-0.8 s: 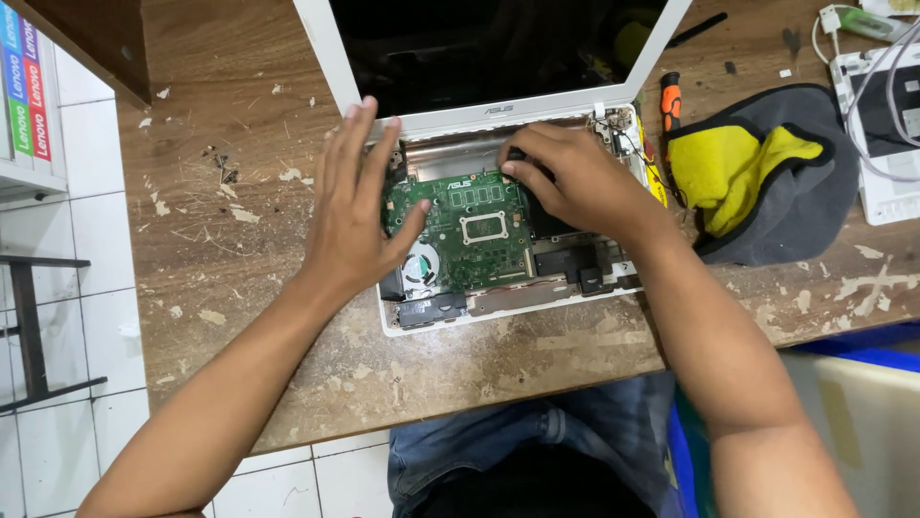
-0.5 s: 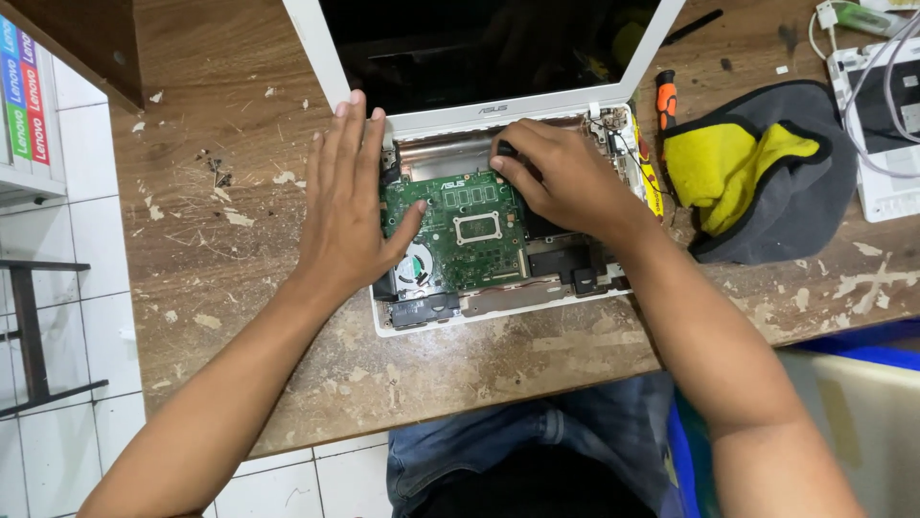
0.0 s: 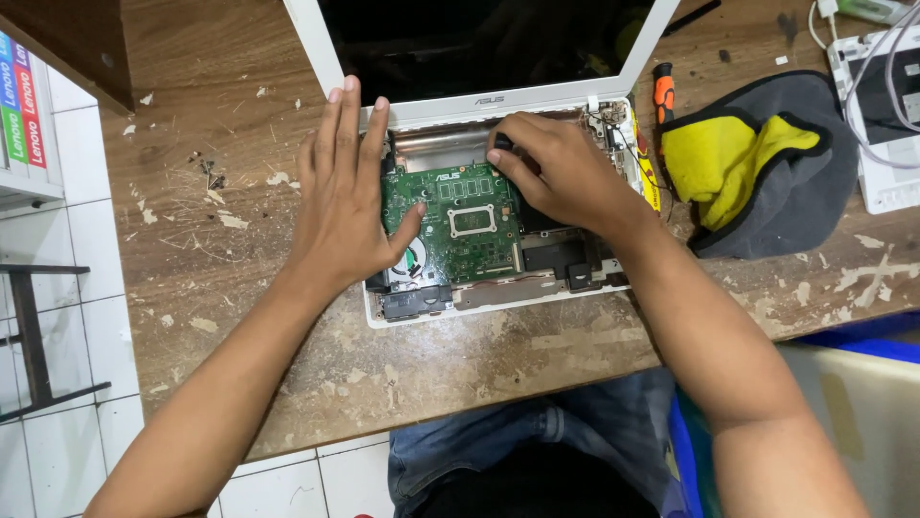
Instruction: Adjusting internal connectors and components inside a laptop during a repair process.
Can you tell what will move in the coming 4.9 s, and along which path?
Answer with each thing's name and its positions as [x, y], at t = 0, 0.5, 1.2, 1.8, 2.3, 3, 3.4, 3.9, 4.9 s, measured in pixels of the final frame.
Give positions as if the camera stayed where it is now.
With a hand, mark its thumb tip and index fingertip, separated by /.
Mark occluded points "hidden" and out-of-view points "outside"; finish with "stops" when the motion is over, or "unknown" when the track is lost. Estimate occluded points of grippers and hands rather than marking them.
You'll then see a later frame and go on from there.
left hand: [429, 197]/[378, 101] [418, 202]/[396, 130] [438, 240]/[445, 226] [437, 237]/[443, 230] [437, 237]/[444, 230] [439, 243]/[443, 235] [436, 243]/[439, 233] [426, 233]/[438, 231] [419, 227]/[440, 225]
right hand: [490, 156]/[494, 156] [509, 143]/[513, 142] [523, 151]/[518, 145] [521, 213]/[503, 208] [515, 200]/[506, 199] [491, 202]/[479, 193] [462, 224]/[449, 222] [459, 237]/[450, 238] [477, 250]/[460, 248]

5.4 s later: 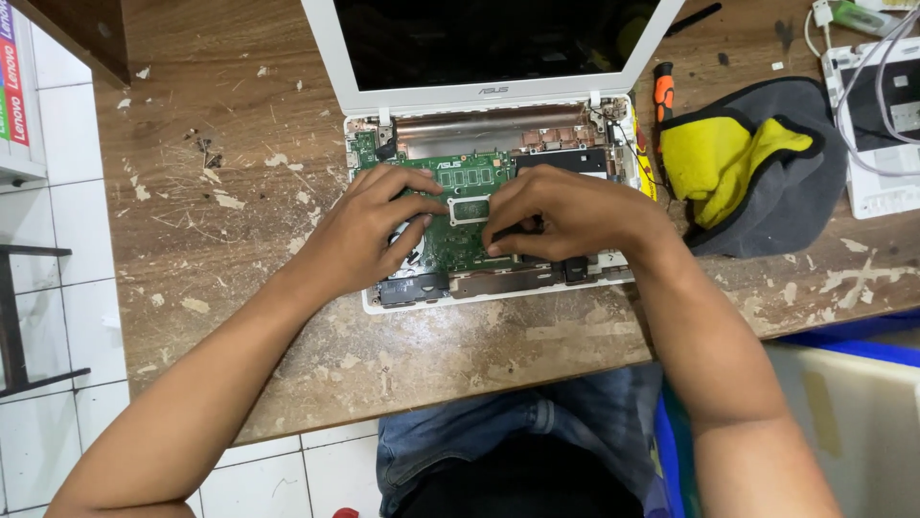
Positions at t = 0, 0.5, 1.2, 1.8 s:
right hand: [491, 252]/[472, 254] [503, 234]/[478, 228] [604, 165]/[592, 144] [578, 242]/[558, 218]

